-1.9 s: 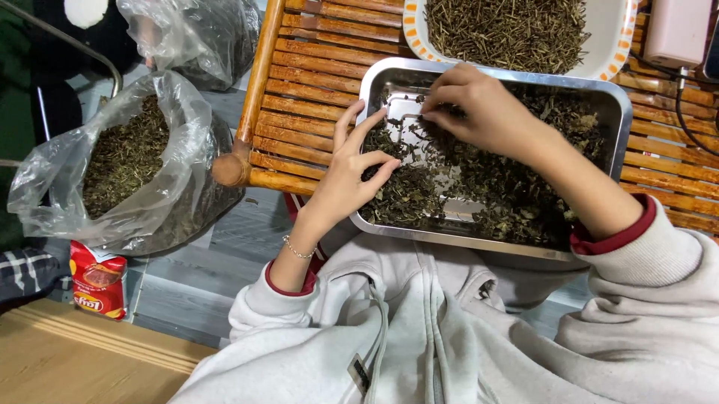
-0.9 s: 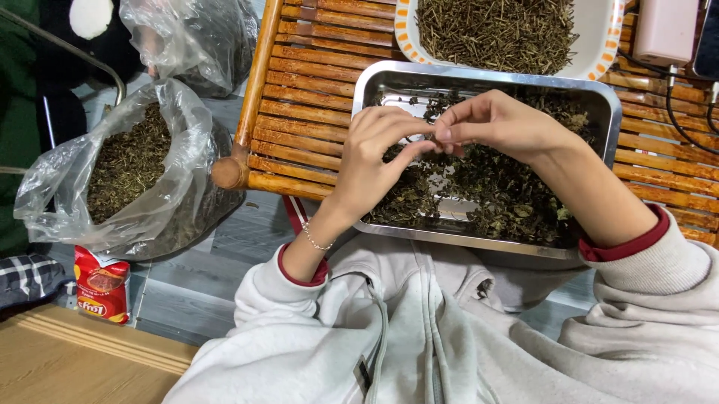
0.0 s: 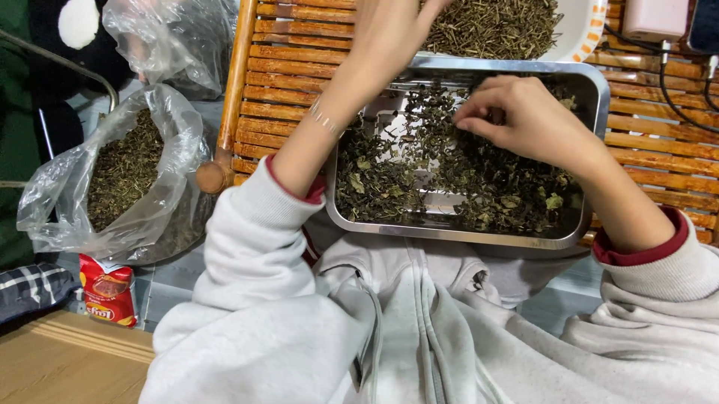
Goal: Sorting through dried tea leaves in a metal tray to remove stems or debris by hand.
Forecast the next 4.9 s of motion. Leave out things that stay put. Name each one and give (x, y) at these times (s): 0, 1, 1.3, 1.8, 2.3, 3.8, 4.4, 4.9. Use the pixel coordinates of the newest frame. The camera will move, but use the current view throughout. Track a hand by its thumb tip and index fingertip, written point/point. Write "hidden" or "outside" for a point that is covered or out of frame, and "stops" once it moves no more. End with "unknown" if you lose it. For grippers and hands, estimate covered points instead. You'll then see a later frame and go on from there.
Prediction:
right hand: (456, 129)/(453, 124) (447, 148)/(449, 142) (446, 151)/(453, 145) (466, 69)/(474, 51) (430, 145)/(426, 137) (421, 164)/(412, 144) (432, 146)/(425, 134) (441, 149)/(434, 144)

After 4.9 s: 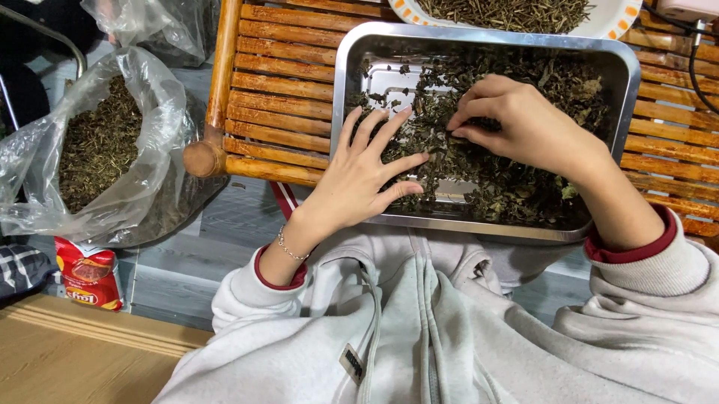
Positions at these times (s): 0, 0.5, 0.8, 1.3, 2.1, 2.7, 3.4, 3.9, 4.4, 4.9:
left hand: (423, 189)/(427, 157) (421, 186)/(418, 158) (420, 182)/(416, 156) (420, 183)/(422, 158) (426, 180)/(425, 136) (420, 165)/(421, 134) (429, 163)/(428, 123) (423, 163)/(428, 139) (419, 159)/(412, 126) (393, 140)/(405, 127)
right hand: (458, 135)/(450, 129) (443, 137)/(453, 131) (446, 136)/(453, 130) (470, 53)/(476, 54) (453, 108)/(449, 104) (448, 110)/(447, 109) unknown

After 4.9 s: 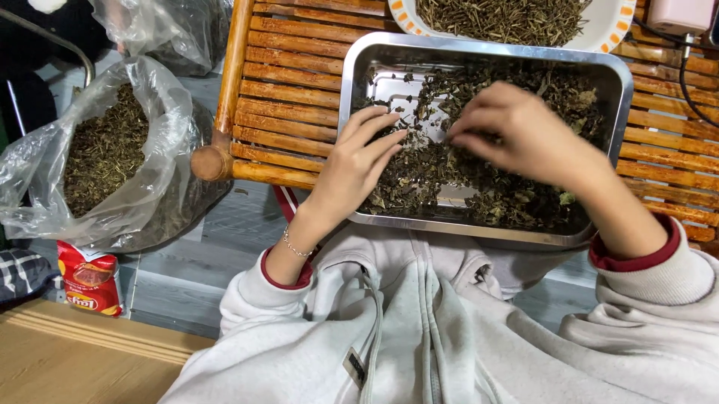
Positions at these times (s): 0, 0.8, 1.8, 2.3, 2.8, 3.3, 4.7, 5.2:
left hand: (397, 146)/(408, 133) (392, 145)/(405, 134) (397, 148)/(405, 135) (417, 161)/(420, 148) (408, 160)/(407, 159) (404, 162)/(404, 163) (402, 150)/(403, 132) (401, 153)/(404, 133)
right hand: (460, 146)/(456, 137) (446, 190)/(444, 185) (416, 164)/(421, 154) (430, 152)/(432, 155) (438, 148)/(439, 145) (429, 157)/(429, 152) (665, 52)/outside unknown

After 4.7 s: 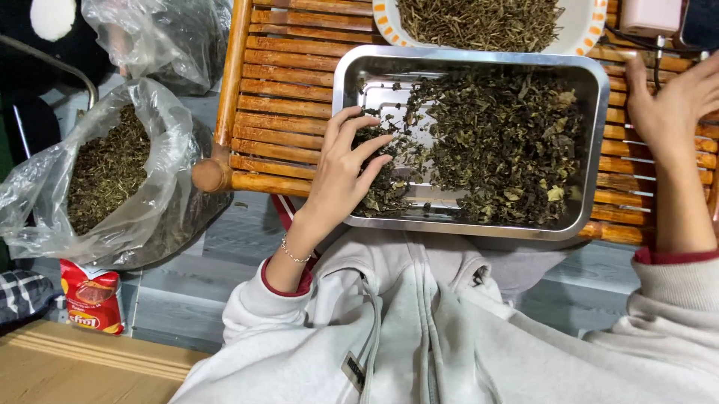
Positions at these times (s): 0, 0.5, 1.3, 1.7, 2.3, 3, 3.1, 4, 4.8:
left hand: (389, 155)/(389, 137) (388, 157)/(390, 139) (390, 160)/(388, 148) (389, 160)/(388, 153) (390, 161)/(391, 151) (392, 160)/(391, 147) (392, 159)/(391, 147) (388, 160)/(388, 155) (390, 161)/(391, 153)

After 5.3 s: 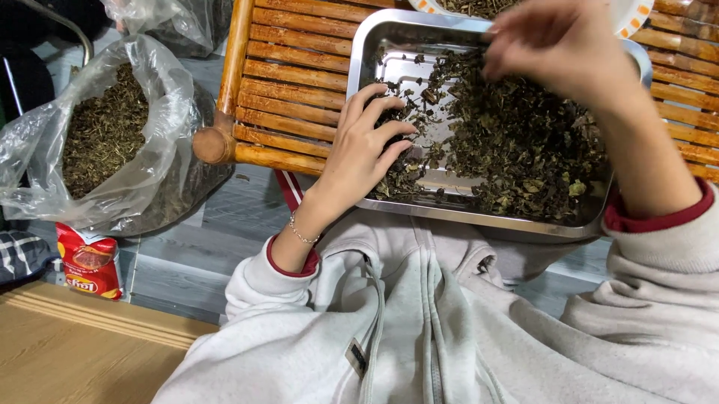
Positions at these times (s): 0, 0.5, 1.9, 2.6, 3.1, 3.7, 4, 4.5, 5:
left hand: (411, 142)/(411, 131) (389, 121)/(401, 103) (410, 143)/(410, 139) (419, 151)/(426, 140) (417, 152)/(422, 145) (412, 142)/(415, 137) (410, 147)/(402, 149) (408, 153)/(397, 159) (404, 143)/(403, 144)

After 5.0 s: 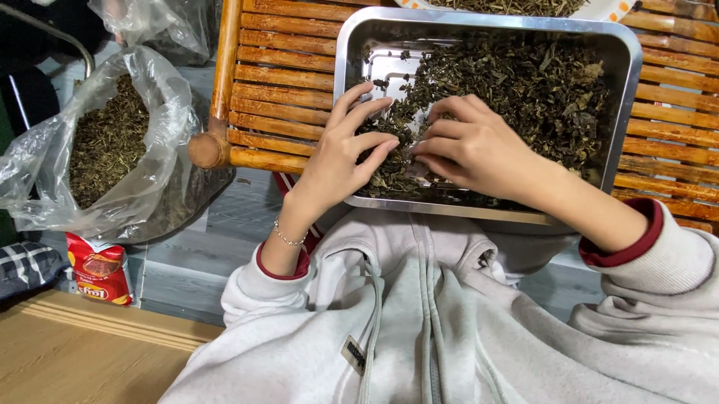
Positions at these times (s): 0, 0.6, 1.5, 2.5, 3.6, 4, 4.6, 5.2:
left hand: (395, 141)/(395, 142) (395, 141)/(396, 139) (399, 132)/(398, 131) (387, 133)/(389, 126) (408, 160)/(407, 154) (405, 157)/(404, 154) (406, 157)/(404, 149) (401, 151)/(406, 137)
right hand: (422, 157)/(421, 152) (417, 146)/(421, 144) (435, 133)/(432, 130) (437, 171)/(428, 161) (444, 157)/(437, 136) (417, 193)/(408, 175) (434, 162)/(433, 147) (442, 158)/(435, 148)

